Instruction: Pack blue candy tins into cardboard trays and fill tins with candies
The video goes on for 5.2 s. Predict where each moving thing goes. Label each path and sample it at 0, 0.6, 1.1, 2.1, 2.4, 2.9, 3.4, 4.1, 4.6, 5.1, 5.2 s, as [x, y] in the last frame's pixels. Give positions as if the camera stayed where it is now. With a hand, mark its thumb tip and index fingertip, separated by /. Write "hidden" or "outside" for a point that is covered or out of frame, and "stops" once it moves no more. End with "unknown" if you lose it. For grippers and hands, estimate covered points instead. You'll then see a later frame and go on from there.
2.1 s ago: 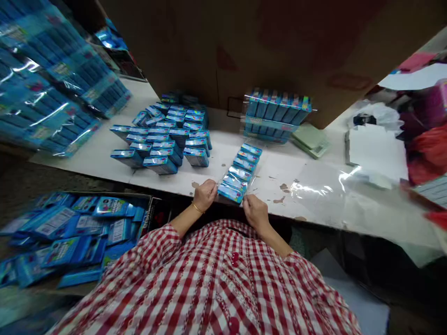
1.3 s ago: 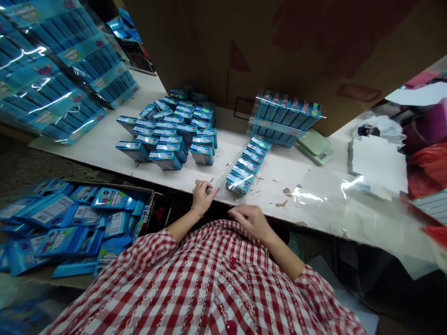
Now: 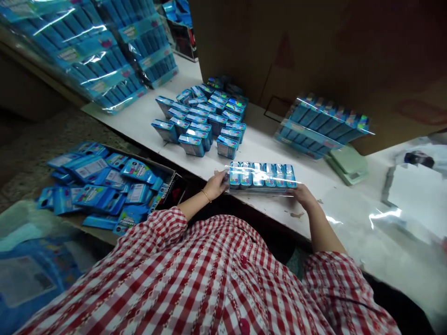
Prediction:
plastic-wrapped tray of blue candy tins: [262, 177] [259, 177] [260, 176] [378, 81] [363, 92] [357, 101] stops
white and blue folding cardboard tray: [420, 198] [420, 198] [420, 198] hidden hidden [437, 200] [444, 201] [277, 187] [258, 182] [264, 183] [265, 181]
left hand: [226, 186]/[231, 171] [228, 178]/[229, 178] [232, 175]/[230, 178] [353, 28]/[342, 36] [348, 40]/[337, 49] [287, 181]/[282, 182] [265, 184]/[255, 184] [265, 191]/[262, 186] [228, 201]/[234, 196] [244, 192]/[244, 195] [246, 195]/[245, 198]
right hand: [283, 191]/[283, 190] [293, 185]/[290, 186] [299, 178]/[293, 183] outside outside/[445, 85] [398, 203]/[409, 206] [415, 198]/[410, 202] [254, 219]/[257, 200] [259, 219]/[257, 204] [265, 206]/[263, 208] [263, 204]/[261, 208]

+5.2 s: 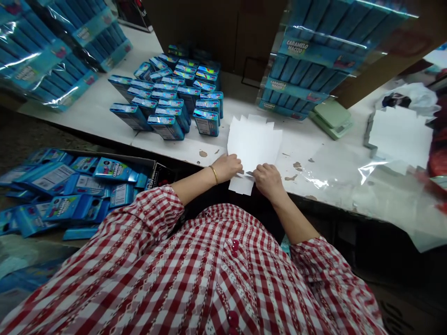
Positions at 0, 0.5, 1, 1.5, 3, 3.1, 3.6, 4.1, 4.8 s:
white and blue folding cardboard tray: [254, 151] [253, 148] [252, 144] [252, 144] [248, 139] [250, 138] [252, 137] stops
left hand: [238, 168]/[237, 172] [244, 171]/[244, 173] [248, 171]/[247, 173] [244, 166]/[243, 169] [243, 167]/[240, 165] [241, 168]/[243, 163] [236, 162]/[237, 146] [237, 157]/[239, 157] [240, 163]/[238, 162]
right hand: [257, 174]/[255, 178] [248, 184]/[246, 172] [260, 177]/[253, 166] [258, 179]/[260, 164] [250, 169]/[249, 160] [248, 169]/[248, 160] [243, 167]/[243, 154] [268, 161]/[275, 150] [241, 166]/[242, 160]

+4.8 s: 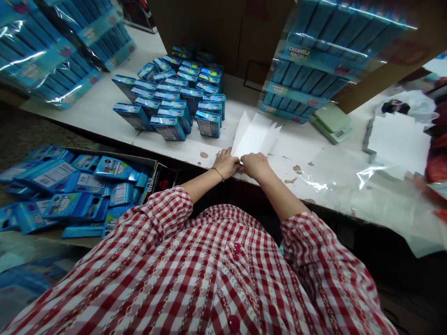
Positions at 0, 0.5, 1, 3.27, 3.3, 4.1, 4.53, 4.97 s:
white and blue folding cardboard tray: [255, 140] [243, 157] [240, 179] [253, 150] [253, 149] [253, 166] [265, 161] [262, 163]
left hand: [241, 165]/[239, 164] [234, 144]/[228, 134] [229, 156]/[239, 150] [242, 180]/[244, 164] [242, 177]/[244, 162] [243, 174]/[254, 170] [259, 161]/[255, 161] [250, 169]/[243, 167]

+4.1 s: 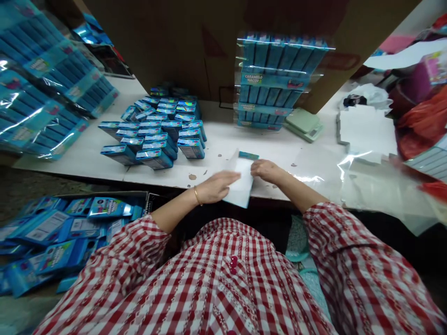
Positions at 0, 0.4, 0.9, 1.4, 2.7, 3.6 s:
white and blue folding cardboard tray: [240, 179] [248, 171] [248, 173] [244, 177] [228, 166] [228, 166]
bunch of three blue candy tins: [191, 140] [191, 140] [191, 140] [191, 140] [224, 143] [247, 151]
left hand: [230, 188]/[239, 182] [243, 172]/[240, 173] [237, 182]/[231, 181] [229, 167]/[230, 168] [206, 137]/[216, 129] [240, 155]/[236, 141]
right hand: [254, 172]/[252, 178] [252, 182]/[251, 170] [250, 183]/[256, 183] [253, 163]/[252, 164] unknown

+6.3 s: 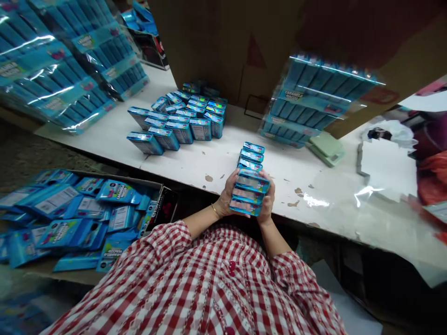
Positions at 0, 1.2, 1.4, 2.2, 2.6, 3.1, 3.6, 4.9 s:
bunch of three blue candy tins: [249, 194] [246, 183] [246, 183] [250, 182] [247, 183] [243, 180] [242, 180] [251, 186]
left hand: [250, 212]/[237, 174] [247, 204]/[235, 167] [246, 203]/[235, 168] [245, 185]/[238, 167] [246, 196]/[232, 170] [241, 202]/[232, 179] [237, 201]/[234, 181] [242, 179]/[244, 171]
right hand: [267, 198]/[264, 173] [262, 173]/[257, 166] [264, 169]/[257, 167] [262, 166]/[261, 171] [248, 172]/[243, 164] [251, 172]/[244, 161] [253, 173]/[245, 163] [313, 199]/[316, 201]

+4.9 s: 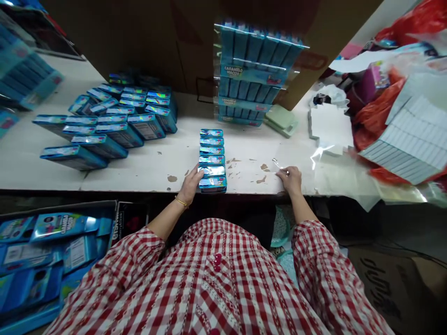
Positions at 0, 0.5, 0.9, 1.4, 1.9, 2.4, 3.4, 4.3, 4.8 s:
bunch of three blue candy tins: [212, 144] [212, 144] [212, 144] [212, 144] [212, 144] [212, 144] [212, 144] [214, 165] [211, 160]
bunch of three blue candy tins: [212, 173] [212, 173] [212, 173] [212, 173] [212, 173] [212, 173] [212, 173] [211, 195] [208, 191]
clear plastic sleeve: [297, 170] [222, 163] [211, 159] [211, 165] [210, 170] [205, 165] [185, 44] [208, 161] [213, 173]
left hand: [203, 170]/[206, 161] [223, 159]/[224, 166] [206, 161]/[205, 164] [205, 173]/[193, 160] [200, 166]/[195, 151] [179, 169]/[180, 175] [167, 104]/[170, 105] [198, 148]/[204, 154] [196, 156]/[197, 154]
right hand: [278, 170]/[281, 172] [225, 165]/[222, 163] [221, 170]/[216, 165] [204, 174]/[223, 180] [200, 183]/[218, 184] [231, 169]/[235, 173] [221, 100]/[222, 102] [224, 152]/[223, 151] [225, 154]/[224, 151]

